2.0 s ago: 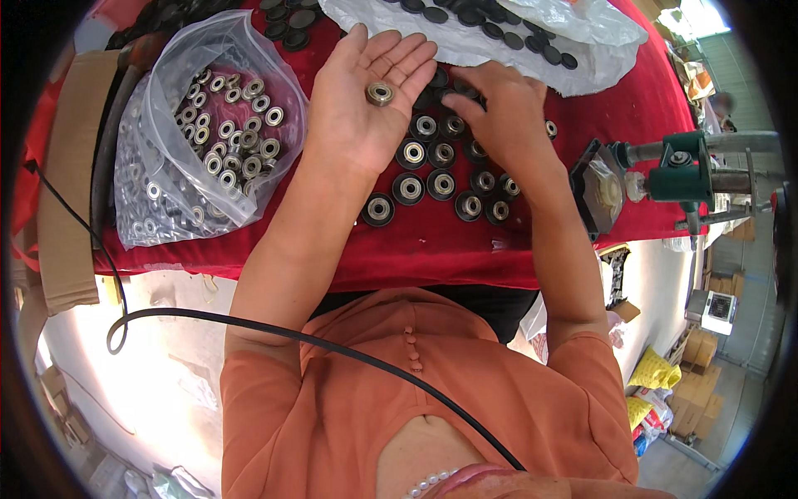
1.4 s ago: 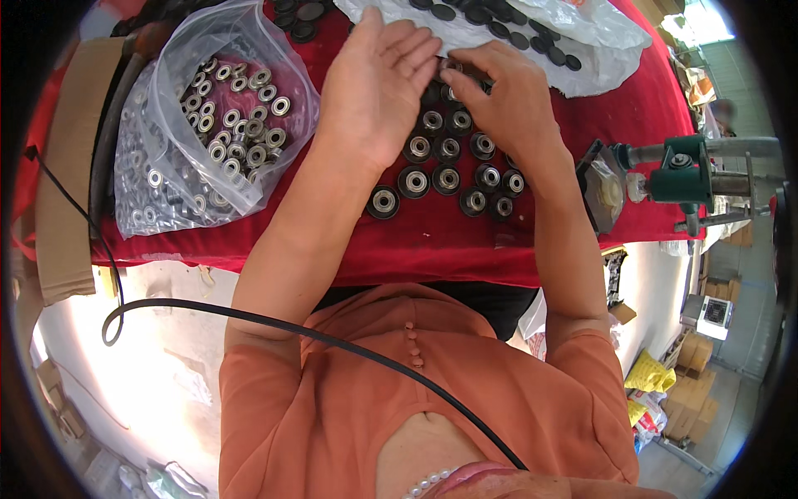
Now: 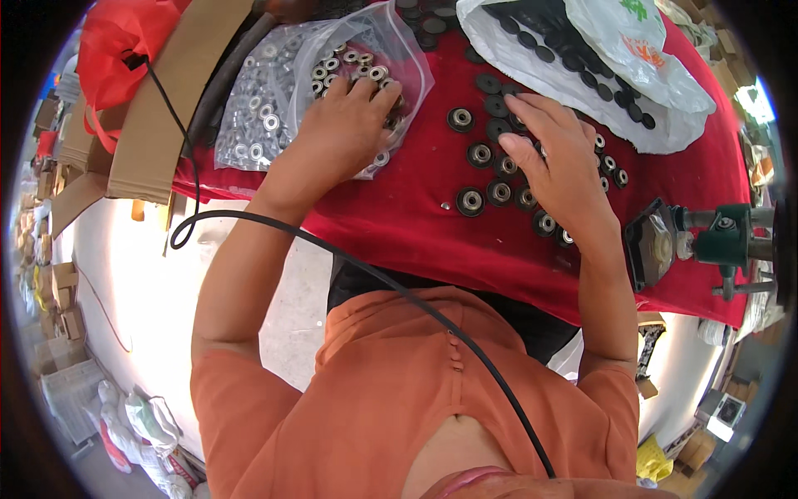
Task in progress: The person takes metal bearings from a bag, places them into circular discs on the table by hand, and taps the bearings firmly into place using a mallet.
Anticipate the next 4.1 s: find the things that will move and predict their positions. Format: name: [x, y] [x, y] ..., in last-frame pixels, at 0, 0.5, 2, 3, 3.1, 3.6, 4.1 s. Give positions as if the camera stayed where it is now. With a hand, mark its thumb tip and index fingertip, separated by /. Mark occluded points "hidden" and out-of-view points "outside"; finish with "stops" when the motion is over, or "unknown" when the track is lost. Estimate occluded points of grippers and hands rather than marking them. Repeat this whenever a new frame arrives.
small metal bearing: hidden hidden [451, 88] [514, 78] [500, 99] stops
left hand: [381, 128]/[390, 92] [374, 44]/[371, 40] [467, 35]/[486, 50] [438, 16]/[488, 35] [431, 15]/[478, 32] [431, 13]/[482, 33] [434, 17]/[484, 36]
right hand: [502, 138]/[513, 98] [543, 151]/[551, 115] [506, 151]/[503, 136] [514, 91]/[518, 80] [506, 104]/[510, 92] [503, 113]/[508, 102] [499, 162]/[507, 133]

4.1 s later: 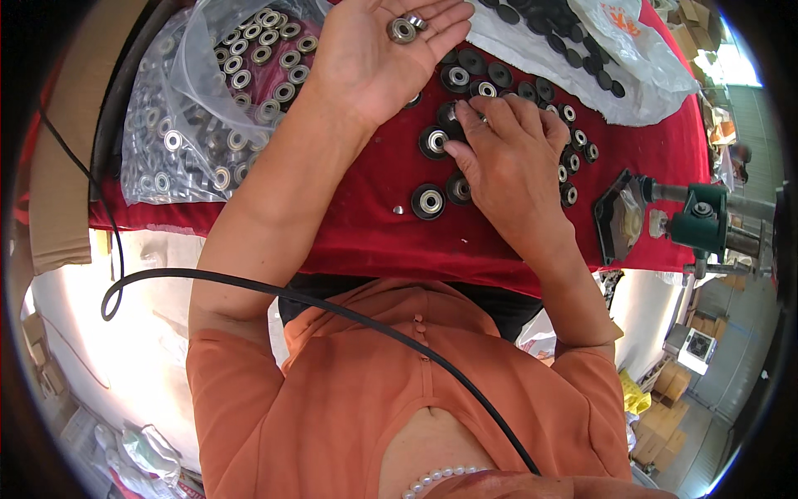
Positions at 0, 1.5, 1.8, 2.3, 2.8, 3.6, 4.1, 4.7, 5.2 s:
small metal bearing: [400, 31] [507, 23] [477, 60] [476, 61] [476, 61] [476, 61] hidden hidden hidden
small metal bearing: [415, 22] [420, 28] [404, 21] [409, 24] [440, 21] [441, 53] stops
left hand: outside outside outside outside outside outside outside [284, 31]/[285, 24] [314, 83]/[302, 34]
right hand: [456, 147]/[466, 113] [499, 41]/[506, 22] [478, 70]/[481, 54] [477, 58]/[480, 40] [455, 40]/[455, 25] [496, 62]/[490, 49] [462, 74]/[468, 46] [509, 61]/[516, 32] [581, 124]/[583, 94]

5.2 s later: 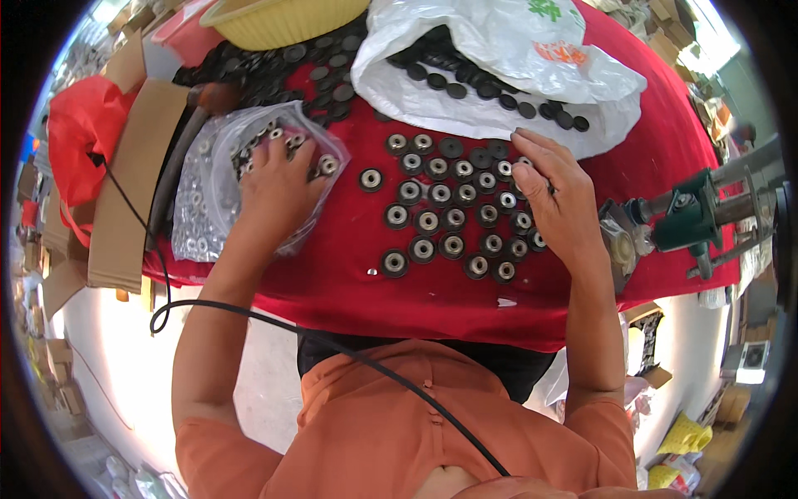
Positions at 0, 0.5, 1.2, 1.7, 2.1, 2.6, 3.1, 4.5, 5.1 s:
small metal bearing: hidden hidden [474, 162] [535, 132] [494, 148] [480, 157] [481, 159] hidden hidden
small metal bearing: hidden hidden [435, 205] [389, 140] [389, 142] [408, 167] [409, 167] [413, 160] [455, 143]
small metal bearing: hidden hidden [452, 179] [410, 110] [404, 127] [423, 143] [423, 141] [428, 136] [406, 119]
small metal bearing: hidden hidden [460, 171] [419, 104] [405, 120] [426, 136] [425, 134] [433, 129] [414, 110]
left hand: [312, 179]/[299, 140] [280, 147]/[272, 137] [473, 141]/[475, 162] [405, 78]/[433, 89] [391, 95]/[421, 100] [418, 106]/[446, 120] [413, 104]/[446, 117] [416, 99]/[454, 111] [404, 99]/[417, 96]
right hand: [513, 167]/[517, 139] [547, 198]/[552, 167] [478, 169]/[484, 149] [536, 140]/[538, 119] [500, 156]/[497, 136] [483, 163]/[479, 147] [488, 163]/[485, 147] [424, 171]/[430, 160] [458, 153]/[461, 140]

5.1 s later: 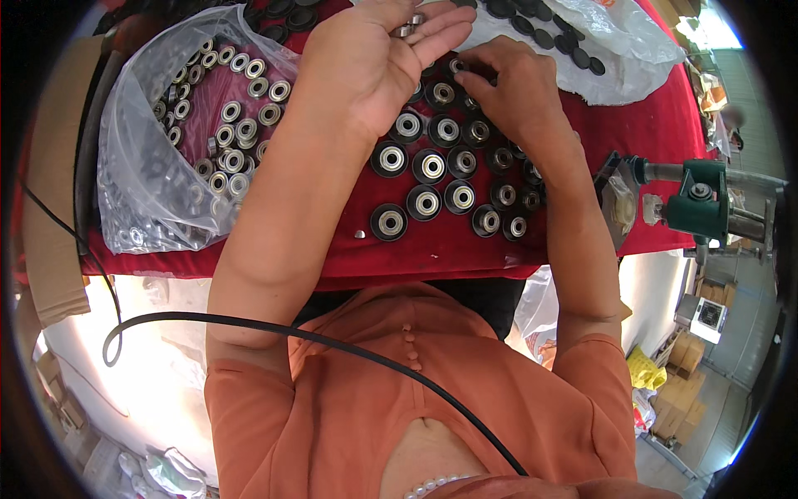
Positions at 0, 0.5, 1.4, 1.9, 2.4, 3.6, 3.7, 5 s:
small metal bearing: [404, 30] [438, 56] [513, 76] [512, 75] hidden hidden hidden hidden
small metal bearing: [416, 20] [446, 48] [442, 37] [442, 34] [435, 29] [413, 29] [414, 28] [275, 43]
left hand: [406, 4]/[422, 2] [434, 3]/[464, 16] [433, 11]/[451, 20] [437, 5]/[455, 15] outside/[447, 7] [413, 4]/[419, 6] [413, 5]/[419, 6] [258, 33]/[277, 1]
right hand: [460, 77]/[464, 61] [468, 61]/[459, 35] [515, 89]/[514, 81] [519, 88]/[515, 74] [497, 81]/[503, 63] [539, 149]/[561, 120] [537, 150]/[561, 121] [572, 161]/[575, 131]

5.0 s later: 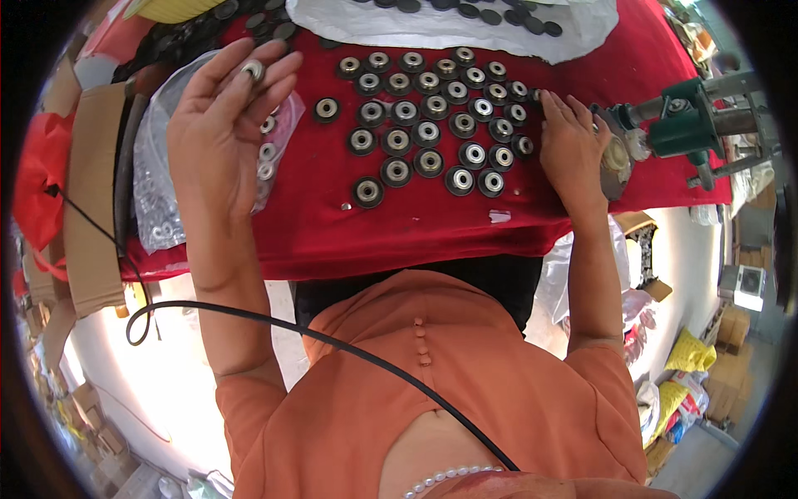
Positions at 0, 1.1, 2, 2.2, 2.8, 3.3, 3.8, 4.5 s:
mallet with amber head and dark handle: [135, 115] [135, 115] [133, 108] [126, 92] [555, 172] [467, 189] [462, 145] [480, 149]
left hand: [238, 66]/[249, 43] [174, 252]/[160, 236] [130, 143]/[117, 141] [147, 88]/[132, 86] [371, 213]/[354, 175] [367, 189]/[354, 156] [374, 247]/[363, 210] [364, 245]/[361, 217]
right hand: [551, 122]/[545, 93] [540, 109]/[533, 77] [565, 173]/[564, 143] [516, 159]/[510, 107] [533, 212]/[538, 161] [450, 220]/[457, 160] [445, 189]/[454, 142] [474, 186]/[482, 138]

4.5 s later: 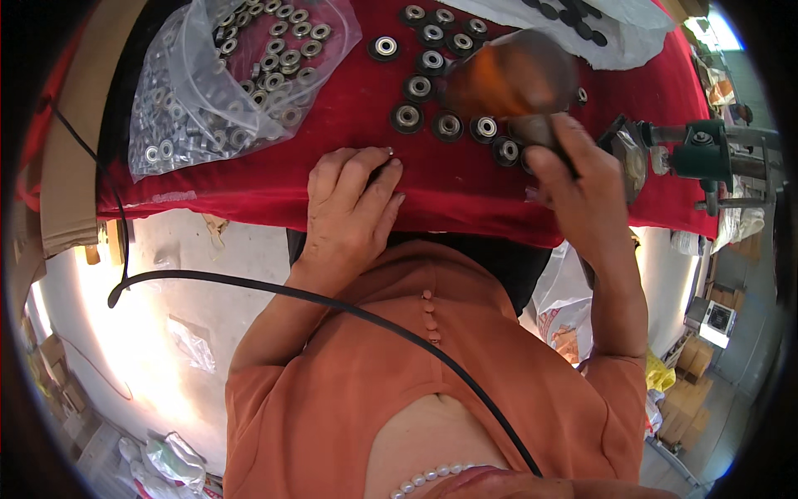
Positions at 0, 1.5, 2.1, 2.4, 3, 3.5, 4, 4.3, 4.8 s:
mallet with amber head and dark handle: [534, 126] [609, 157] [616, 155] [592, 135] [641, 109] [602, 98] [606, 59] [564, 46] [570, 73]
right hand: [530, 158]/[541, 116] [592, 178]/[604, 152] [606, 167]/[619, 144] [588, 150]/[598, 121] [629, 119]/[633, 98] [600, 103]/[606, 91] [601, 75]/[605, 62] [563, 53]/[565, 47] [570, 82]/[579, 59]

